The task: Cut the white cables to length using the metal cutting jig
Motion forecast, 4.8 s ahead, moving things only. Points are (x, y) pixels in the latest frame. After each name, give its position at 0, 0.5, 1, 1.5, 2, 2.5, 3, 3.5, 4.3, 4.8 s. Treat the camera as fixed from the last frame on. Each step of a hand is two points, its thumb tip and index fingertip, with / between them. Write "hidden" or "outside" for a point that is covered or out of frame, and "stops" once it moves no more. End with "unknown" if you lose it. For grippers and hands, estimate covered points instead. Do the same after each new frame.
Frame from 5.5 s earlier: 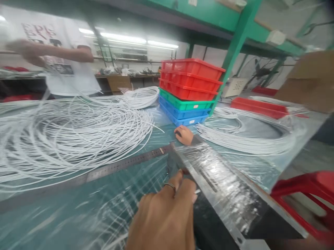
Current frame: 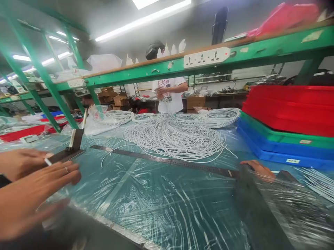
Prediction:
white cable: hidden (154, 162) (252, 199) (255, 197) (264, 205) (264, 202) (191, 188) (182, 191) (179, 192) (200, 203)

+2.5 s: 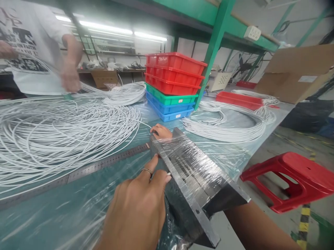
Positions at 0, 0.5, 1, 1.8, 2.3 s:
white cable: (169, 174) (82, 235) (75, 242) (75, 243) (119, 217)
left hand: (159, 178)/(164, 186) (158, 181)/(160, 191) (166, 192)/(162, 186) (164, 191)/(166, 180) (167, 188)/(170, 177)

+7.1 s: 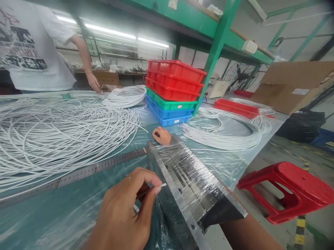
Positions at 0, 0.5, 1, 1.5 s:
white cable: (162, 185) (58, 248) outside outside
left hand: (154, 184)/(157, 191) (149, 191)/(159, 198) (150, 196)/(159, 198) (154, 199)/(162, 197)

